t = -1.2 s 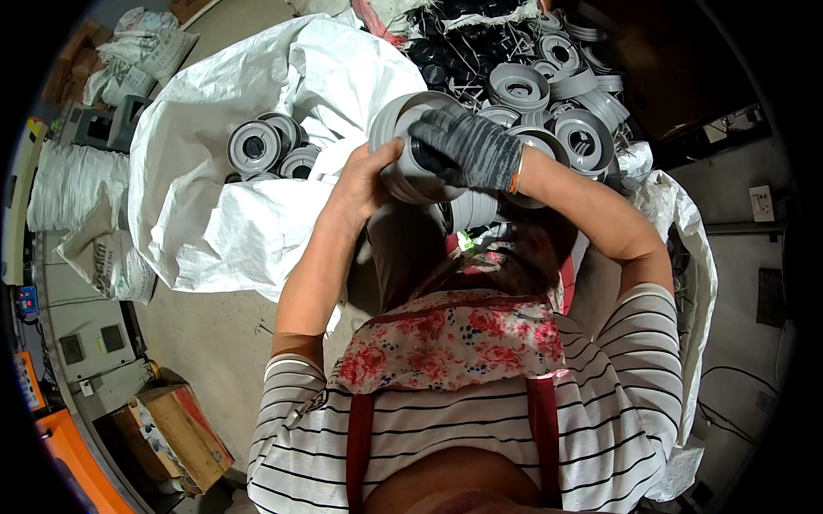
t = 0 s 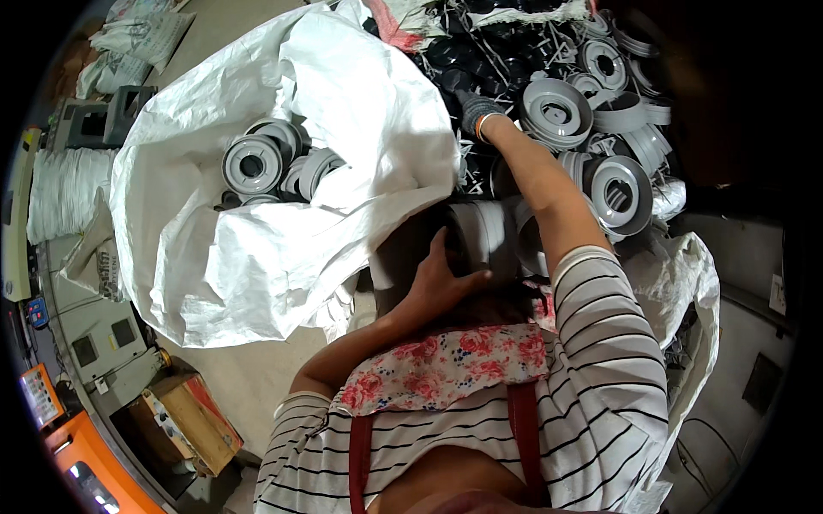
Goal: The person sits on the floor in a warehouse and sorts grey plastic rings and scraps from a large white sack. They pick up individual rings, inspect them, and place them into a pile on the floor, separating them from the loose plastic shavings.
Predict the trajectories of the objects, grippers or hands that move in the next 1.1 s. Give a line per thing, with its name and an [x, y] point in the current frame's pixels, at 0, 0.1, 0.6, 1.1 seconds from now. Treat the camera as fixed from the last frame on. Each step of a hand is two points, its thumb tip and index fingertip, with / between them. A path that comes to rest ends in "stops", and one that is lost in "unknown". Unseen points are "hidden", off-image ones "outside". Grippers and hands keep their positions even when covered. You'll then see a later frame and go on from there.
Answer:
grey plastic ring: [481, 240] [478, 243] [463, 299] [462, 365]
black plastic cap: hidden hidden [483, 138] [514, 158]
left hand: [482, 271]/[447, 235] [475, 265]/[449, 230] [455, 334]/[426, 245] [437, 368]/[436, 296]
right hand: [466, 110]/[461, 97] [470, 112]/[465, 103] [492, 131]/[490, 105] [535, 160]/[514, 137]

